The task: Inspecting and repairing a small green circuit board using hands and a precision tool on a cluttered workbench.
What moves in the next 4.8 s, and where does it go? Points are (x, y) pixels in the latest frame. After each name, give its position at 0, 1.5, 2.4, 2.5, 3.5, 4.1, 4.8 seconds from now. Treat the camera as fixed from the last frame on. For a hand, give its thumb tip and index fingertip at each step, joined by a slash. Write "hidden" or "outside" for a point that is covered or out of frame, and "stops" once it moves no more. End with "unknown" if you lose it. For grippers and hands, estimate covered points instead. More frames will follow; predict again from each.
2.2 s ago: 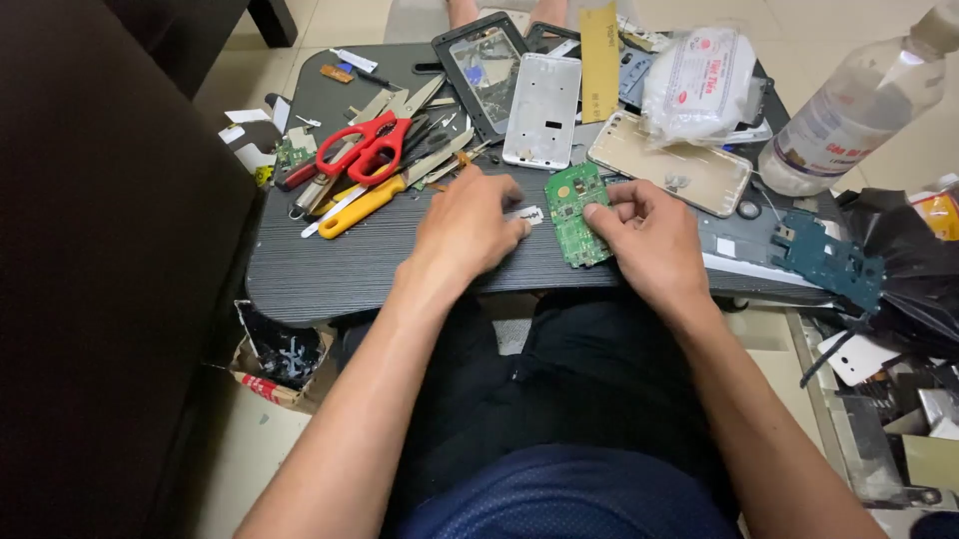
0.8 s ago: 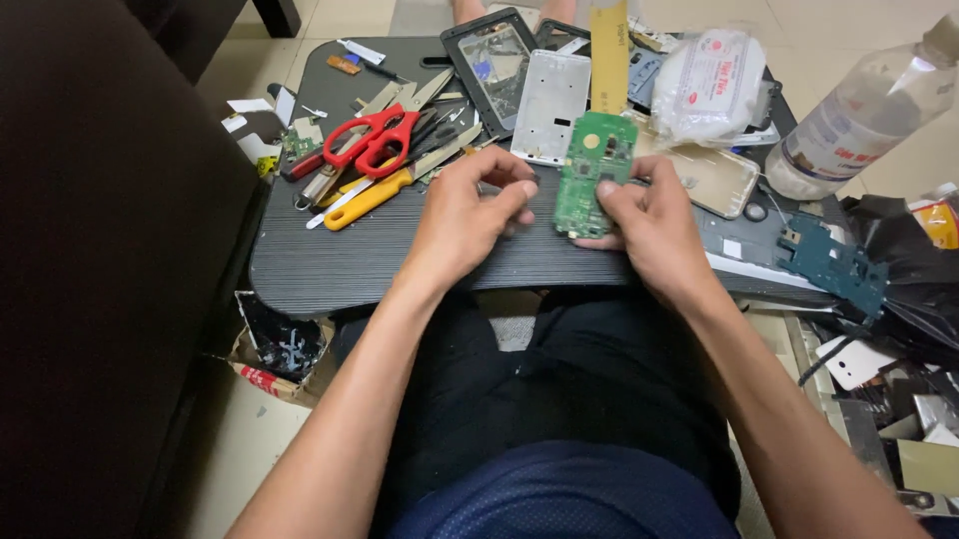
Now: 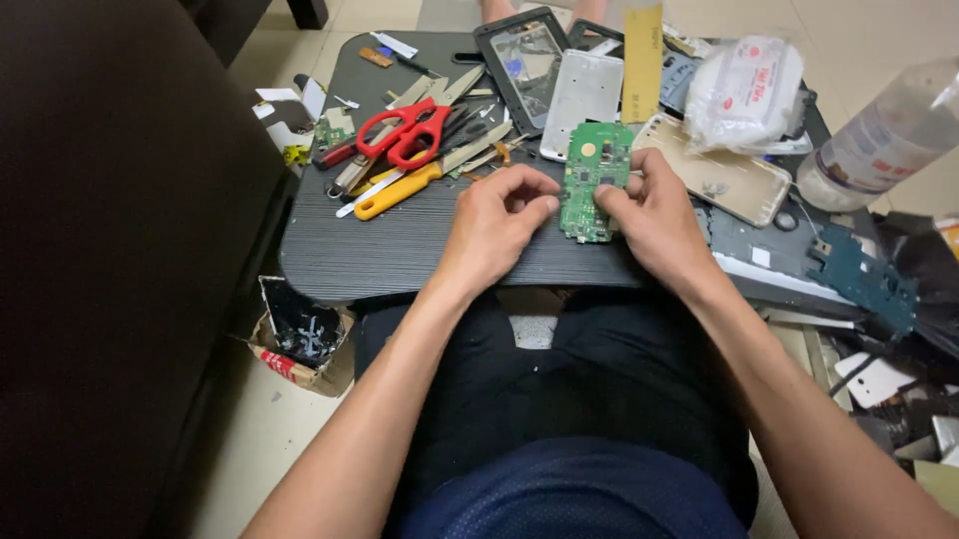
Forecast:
green circuit board: (595, 183) (576, 169) (566, 150) (564, 148) (565, 145) (569, 146) (583, 171)
small razor blade: (560, 196) (547, 178) (533, 151) (533, 152) (534, 160) (537, 172) (551, 195)
left hand: (552, 209)/(556, 193) (536, 187)/(542, 174) (519, 164)/(527, 157) (520, 165)/(526, 157) (520, 170)/(530, 165) (527, 180)/(533, 173) (543, 203)/(547, 194)
right hand: (602, 192)/(608, 172) (571, 179)/(594, 152) (564, 163)/(585, 133) (562, 160)/(584, 132) (561, 161)/(576, 134) (569, 156)/(575, 127) (586, 180)/(590, 151)

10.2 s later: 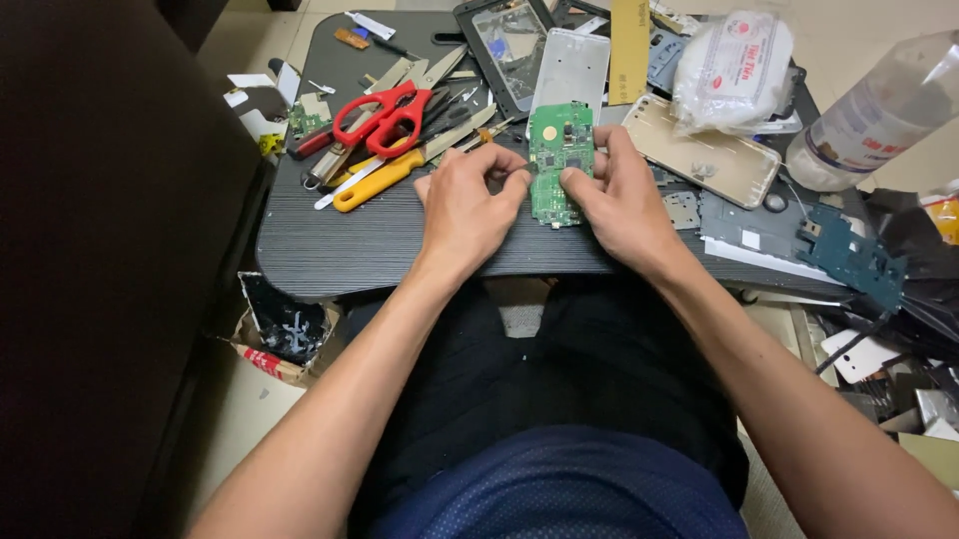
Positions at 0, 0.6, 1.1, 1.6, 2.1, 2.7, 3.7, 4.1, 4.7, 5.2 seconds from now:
green circuit board: (560, 163) (554, 169) (549, 173) (549, 173) (542, 174) (586, 143) (582, 150) stops
left hand: (524, 178)/(525, 173) (525, 172)/(524, 166) (539, 181)/(538, 166) (527, 174)/(526, 168) (521, 175)/(524, 166) (529, 175)/(528, 169) (529, 184)/(524, 186) (526, 186)/(525, 190) stops
right hand: (566, 174)/(568, 143) (558, 180)/(584, 136) (556, 174)/(551, 169) (601, 142)/(576, 178) (553, 184)/(577, 145) (602, 154)/(603, 162) (596, 159)/(600, 175) stops

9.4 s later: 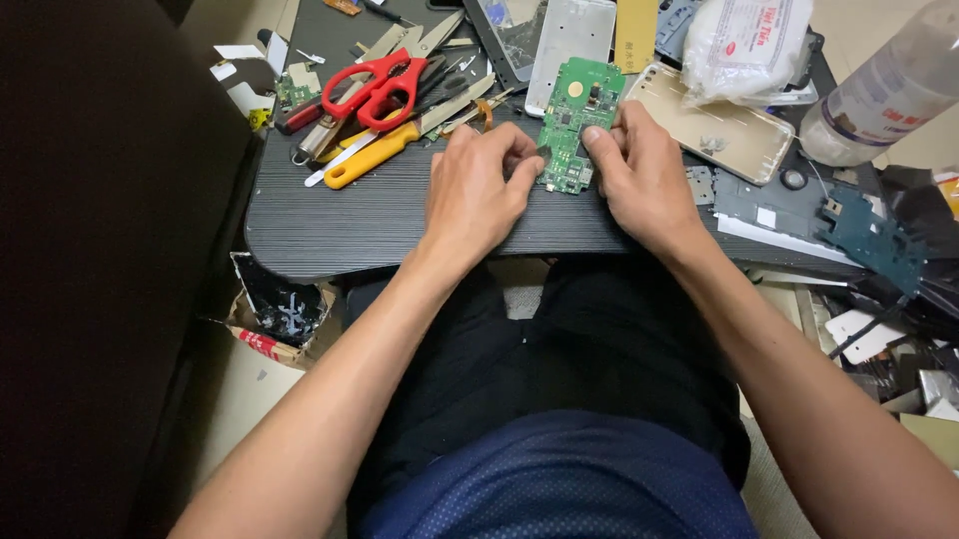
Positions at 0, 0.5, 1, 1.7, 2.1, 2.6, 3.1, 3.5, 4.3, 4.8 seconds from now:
green circuit board: (578, 126) (576, 126) (569, 135) (562, 142) stops
small razor blade: (544, 154) (541, 156) (519, 147) (535, 145) stops
left hand: (536, 166)/(530, 165) (536, 172)/(525, 165) (529, 158)/(513, 136) (530, 159)/(525, 157) (528, 160)/(525, 159) (531, 165)/(526, 165) stops
right hand: (595, 134)/(603, 148) (589, 135)/(602, 154) (585, 139)/(599, 162) (578, 145)/(592, 165) stops

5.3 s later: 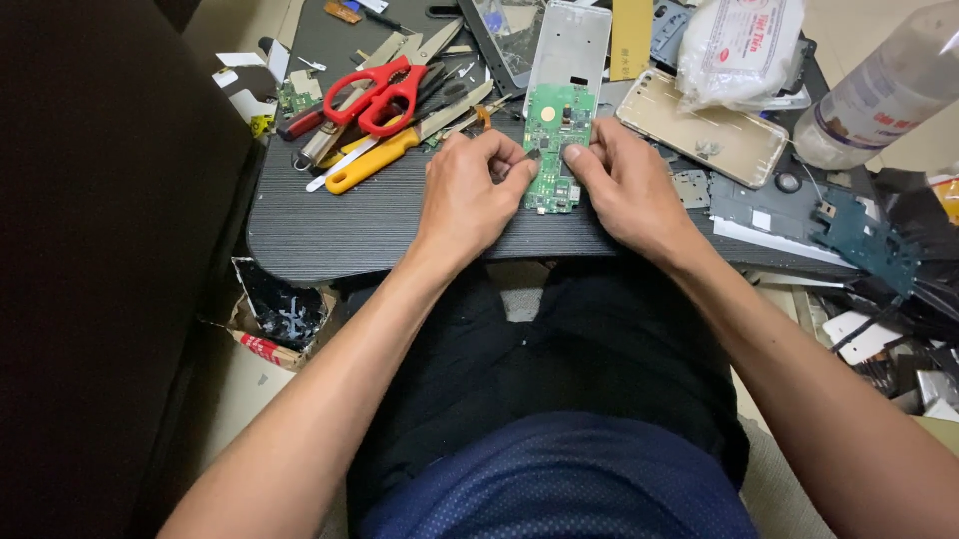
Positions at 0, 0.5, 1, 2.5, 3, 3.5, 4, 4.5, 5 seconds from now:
left hand: (529, 170)/(521, 173) (527, 167)/(522, 171) (530, 168)/(524, 173) (534, 170)/(525, 174) (523, 154)/(525, 141) (528, 158)/(529, 148) (523, 158)/(528, 146) (522, 163)/(526, 153) (520, 161)/(524, 157)

